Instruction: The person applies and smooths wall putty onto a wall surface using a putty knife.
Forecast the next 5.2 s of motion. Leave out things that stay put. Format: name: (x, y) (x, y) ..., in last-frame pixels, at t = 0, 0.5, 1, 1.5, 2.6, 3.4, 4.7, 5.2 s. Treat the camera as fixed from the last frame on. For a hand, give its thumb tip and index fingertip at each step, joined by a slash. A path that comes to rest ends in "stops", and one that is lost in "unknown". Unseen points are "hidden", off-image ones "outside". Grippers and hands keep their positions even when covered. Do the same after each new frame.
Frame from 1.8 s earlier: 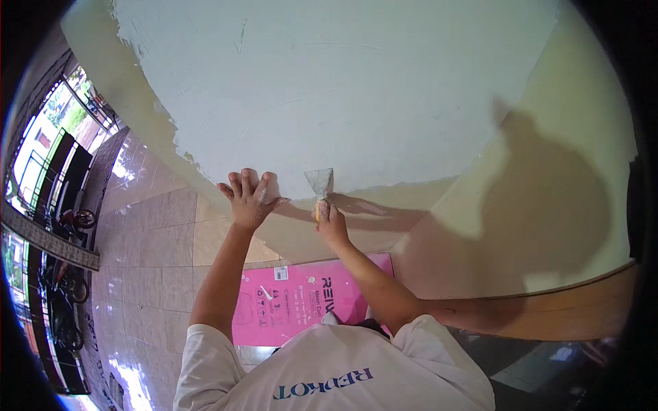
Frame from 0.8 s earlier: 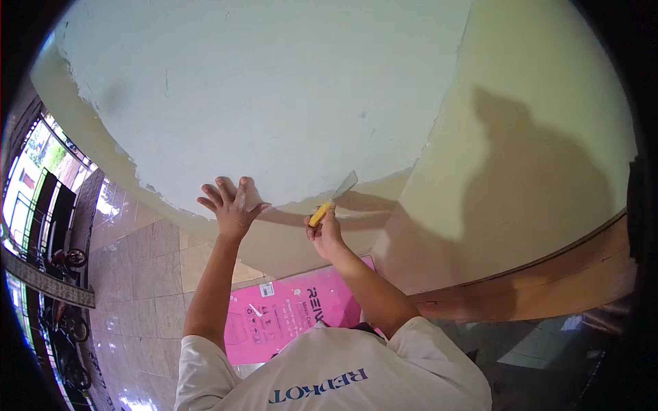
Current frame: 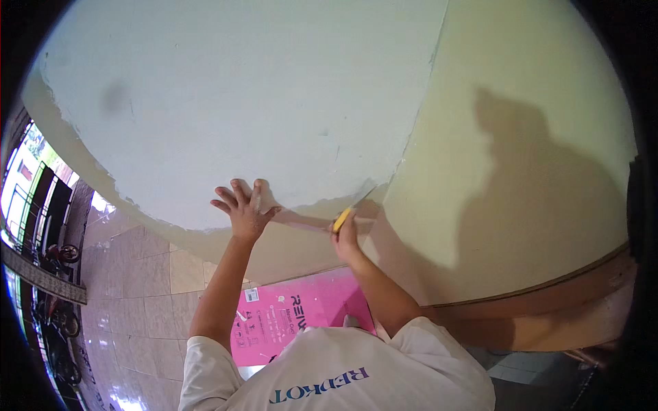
putty knife with yellow handle: (353, 206) (359, 216) (373, 194) (345, 173) (287, 116) (249, 54) (202, 110) (163, 128)
left hand: (275, 209)/(255, 179) (276, 209)/(256, 180) (273, 210)/(253, 183) (271, 211)/(255, 180) (187, 126)/(159, 99) unknown
right hand: (354, 207)/(338, 215) (357, 217)/(347, 224) (370, 202)/(363, 206) (346, 185)/(343, 192) (291, 138)/(293, 138) (245, 84)/(246, 93) (202, 133)/(216, 136) outside

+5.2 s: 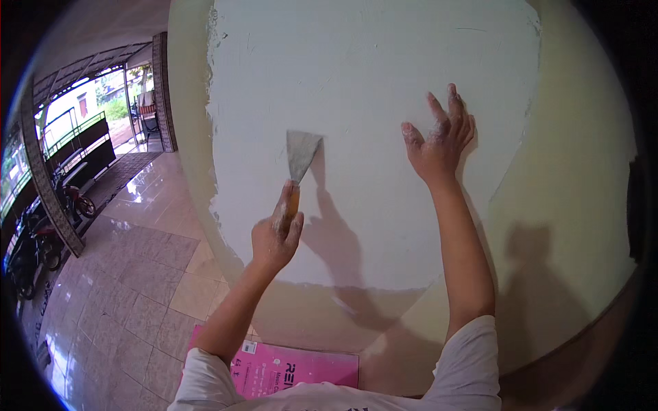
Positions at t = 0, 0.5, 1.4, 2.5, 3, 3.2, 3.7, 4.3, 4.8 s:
putty knife with yellow handle: (295, 179) (311, 119) (372, 69) (264, 152) (225, 117) (238, 161) (255, 241) (233, 229) (230, 232)
left hand: (298, 215)/(287, 182) (312, 159)/(303, 136) (376, 100)/(361, 77) (262, 178)/(260, 164) (222, 148)/(237, 163) (234, 192)/(248, 202) (253, 258)/(262, 266) (230, 240)/(240, 254) (226, 246)/(239, 252)
right hand: (415, 124)/(434, 100) (416, 124)/(433, 100) (419, 122)/(434, 102) (387, 145)/(396, 115) (349, 164)/(352, 134) (353, 162)/(356, 132) (359, 162)/(365, 132) (363, 167)/(371, 139) (365, 168)/(374, 140)

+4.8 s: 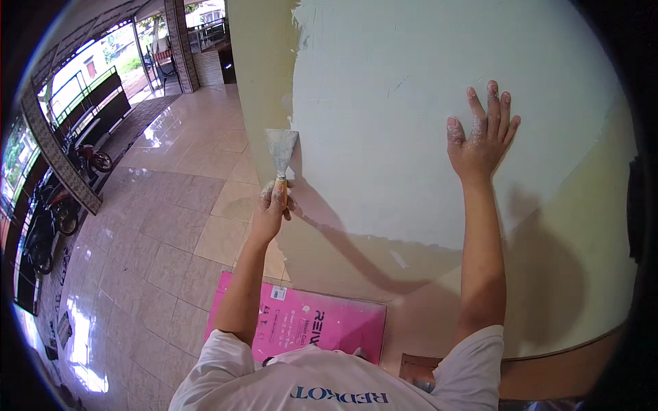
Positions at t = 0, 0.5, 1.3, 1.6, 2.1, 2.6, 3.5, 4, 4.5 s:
putty knife with yellow handle: (282, 172) (268, 182) (272, 183) (273, 177) (277, 188) (279, 200) (280, 201) (294, 209) (299, 199)
left hand: (278, 187)/(289, 193) (267, 193)/(275, 198) (272, 196)/(280, 199) (273, 190)/(282, 194) (275, 199)/(284, 200) (279, 209)/(289, 209) (281, 210)/(289, 211) (294, 215)/(302, 217) (298, 207)/(305, 212)
right hand: (453, 116)/(468, 90) (456, 118)/(471, 92) (397, 117)/(406, 83) (400, 117)/(407, 85) stops

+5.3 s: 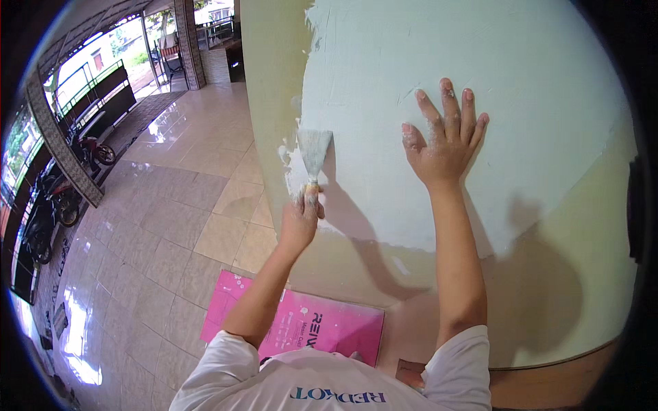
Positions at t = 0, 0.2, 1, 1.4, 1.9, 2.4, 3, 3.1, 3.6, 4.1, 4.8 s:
putty knife with yellow handle: (313, 176) (314, 145) (314, 136) (319, 81) outside (327, 6) (319, 108) (316, 168) (302, 180) (294, 197) (307, 245)
left hand: (314, 183)/(321, 190) (314, 162)/(322, 171) (316, 146)/(321, 154) (319, 87)/(328, 101) outside/(330, 14) (329, 9)/(338, 30) (318, 122)/(323, 137) (317, 178)/(323, 189) (300, 193)/(301, 199) (295, 209)/(298, 219) (305, 245)/(306, 253)
right hand: (410, 123)/(418, 94) (410, 123)/(419, 94) (416, 111)/(425, 77) (460, 80)/(473, 47) (459, 78)/(471, 47) (456, 79)/(467, 46) (451, 79)/(462, 46) (449, 81)/(460, 48) (429, 130)/(441, 97) unknown

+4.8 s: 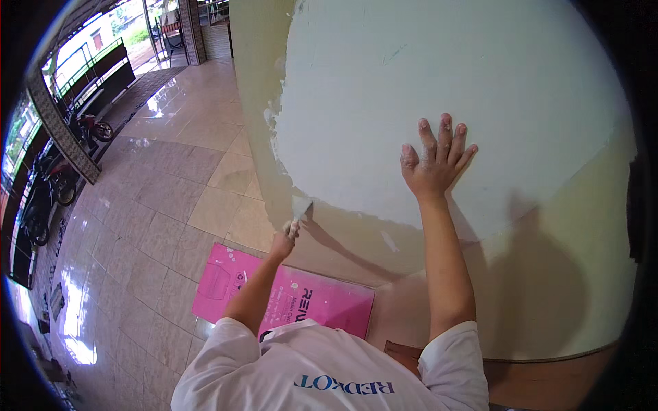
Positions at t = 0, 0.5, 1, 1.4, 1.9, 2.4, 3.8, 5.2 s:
putty knife with yellow handle: (296, 219) (280, 218) (273, 209) (273, 208) (272, 206) (271, 206) (277, 135) (303, 226)
left hand: (294, 218)/(295, 227) (280, 223)/(281, 226) (271, 217)/(263, 220) (270, 215)/(261, 221) (268, 212)/(257, 218) (267, 212)/(259, 217) (277, 155)/(280, 167) (300, 232)/(300, 240)

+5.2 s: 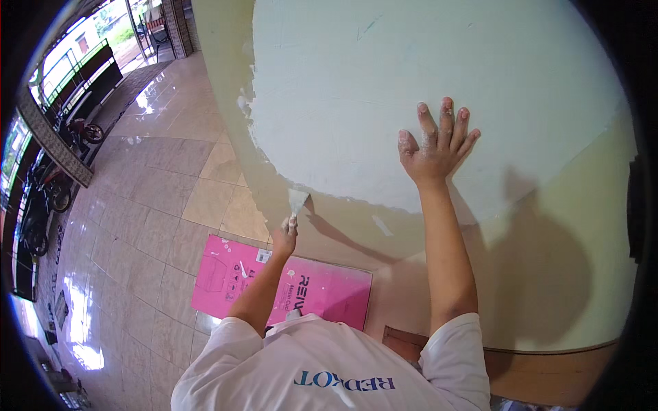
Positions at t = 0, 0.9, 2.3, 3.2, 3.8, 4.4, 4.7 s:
putty knife with yellow handle: (294, 213) (290, 205) (287, 199) (278, 149) (284, 169) (295, 194) (290, 131)
left hand: (292, 219)/(293, 227) (289, 211)/(286, 216) (287, 201)/(289, 211) (281, 160)/(286, 172) (289, 175)/(290, 185) (291, 196)/(292, 205) (289, 145)/(292, 156)
right hand: (406, 129)/(422, 102) (406, 129)/(417, 102) (403, 128)/(415, 103) (402, 128)/(415, 102) (399, 129)/(412, 103) (377, 149)/(397, 127) (383, 151)/(401, 131)

